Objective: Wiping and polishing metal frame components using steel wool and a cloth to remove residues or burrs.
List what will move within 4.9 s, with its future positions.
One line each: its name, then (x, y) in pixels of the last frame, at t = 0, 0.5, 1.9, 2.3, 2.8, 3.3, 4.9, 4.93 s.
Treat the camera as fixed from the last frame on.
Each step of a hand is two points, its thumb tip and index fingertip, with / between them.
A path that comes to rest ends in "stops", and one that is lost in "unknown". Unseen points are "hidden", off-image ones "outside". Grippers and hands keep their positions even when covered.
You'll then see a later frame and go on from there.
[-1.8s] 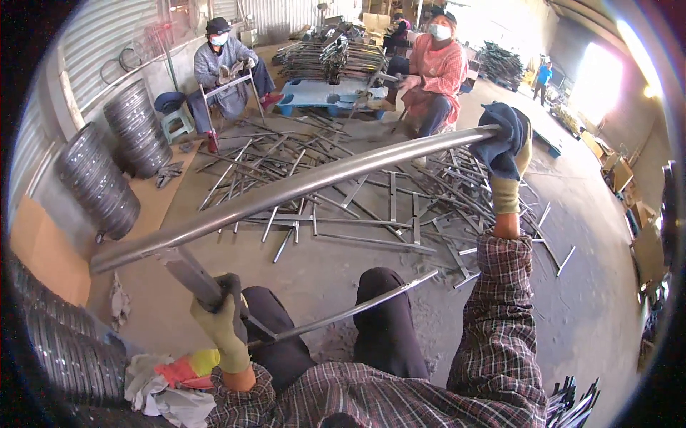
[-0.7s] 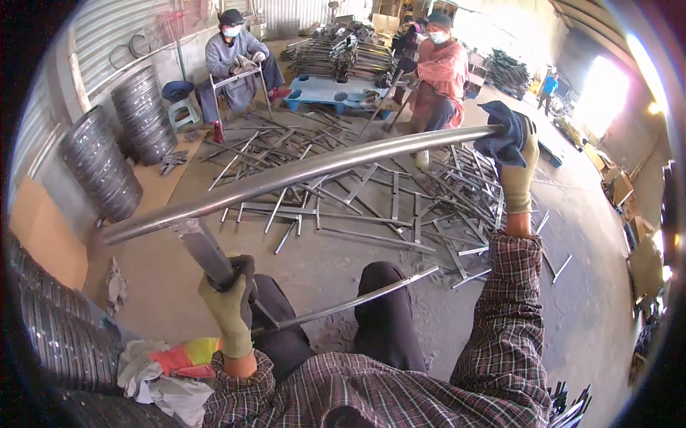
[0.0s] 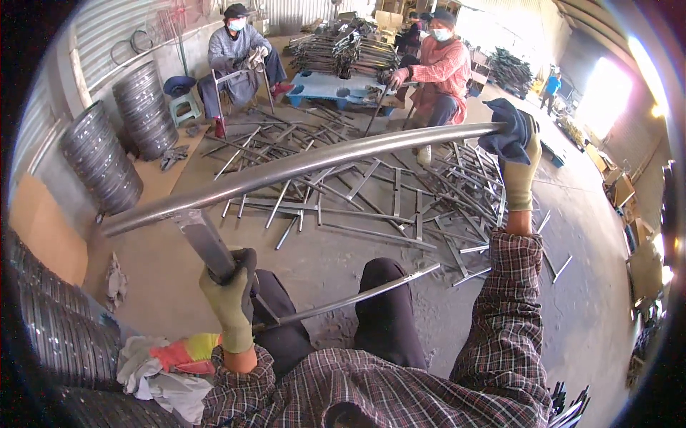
H-shaped metal tube frame: (215, 257) (214, 240) (181, 261) (183, 268) (189, 257) (235, 256) (191, 272) (184, 282)
dark blue cloth: (511, 131) (518, 133) (520, 141) (528, 133) (560, 131) (529, 137) (367, 235) (391, 218)
left hand: (245, 266)/(239, 252) (236, 263)/(242, 241) (208, 275)/(211, 256) (210, 267)/(219, 254) (217, 259)/(227, 244) (282, 313)/(280, 296) (279, 277)/(287, 293) (269, 285)/(279, 301)
right hand: (503, 128)/(511, 113) (514, 133)/(516, 114) (514, 129)/(518, 108) (518, 137)/(516, 116) (555, 119)/(546, 121) (539, 110)/(520, 113) (373, 219)/(362, 235) (399, 205)/(388, 221)

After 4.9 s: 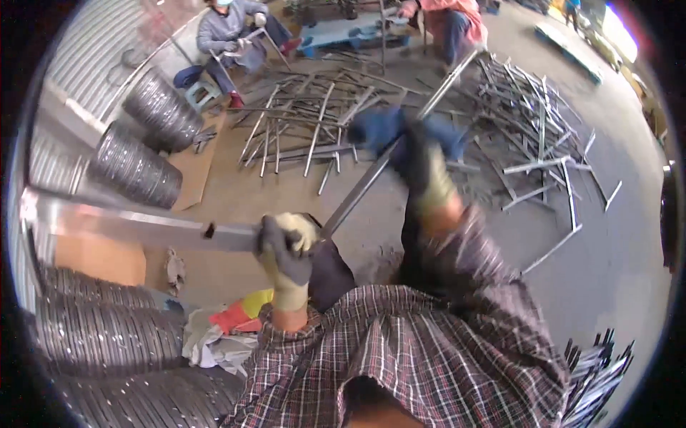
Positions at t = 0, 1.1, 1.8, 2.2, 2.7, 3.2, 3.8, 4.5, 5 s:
H-shaped metal tube frame: (198, 233) (196, 225) (177, 212) (177, 200) (190, 166) (218, 181) (191, 225) (316, 133) (302, 132)
dark blue cloth: (399, 134) (507, 150) (510, 155) (523, 180) (535, 173) (488, 125) (530, 165) (533, 157) (562, 161)
left hand: (272, 218)/(289, 234) (254, 235)/(273, 256) (234, 232)/(253, 249) (212, 226)/(231, 246) (238, 186)/(264, 196) (275, 204)/(300, 213) (243, 241)/(262, 252) (325, 204)/(333, 204) (302, 175)/(310, 182)
right hand: (404, 119)/(396, 138) (517, 139)/(505, 128) (500, 159)/(498, 161) (514, 186)/(511, 191) (531, 164)/(530, 145) (497, 111)/(475, 107) (515, 153)/(508, 148) (543, 158)/(517, 127) (553, 142)/(580, 78)

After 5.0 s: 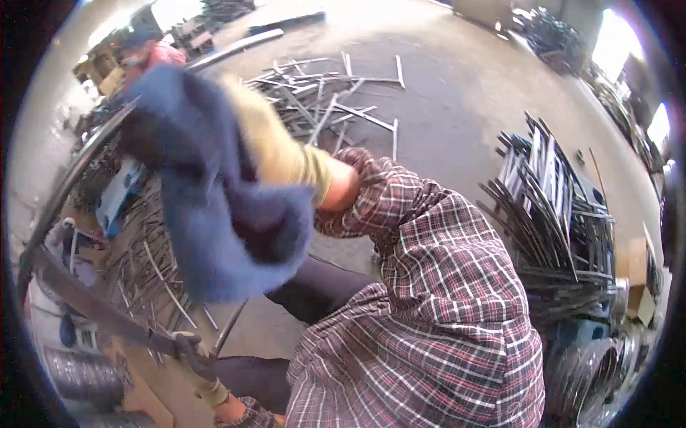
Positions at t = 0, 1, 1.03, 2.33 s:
H-shaped metal tube frame: (131, 330) (191, 240) (190, 246) (238, 232)
dark blue cloth: (214, 187) (287, 294) (289, 290) (302, 291)
left hand: (177, 339)/(185, 338) (206, 258)/(217, 253) (209, 261)/(220, 256) (250, 257)/(253, 249)
right hand: (192, 192)/(167, 121) (285, 309)/(273, 299) (290, 310)/(280, 299) (298, 286)/(286, 284)

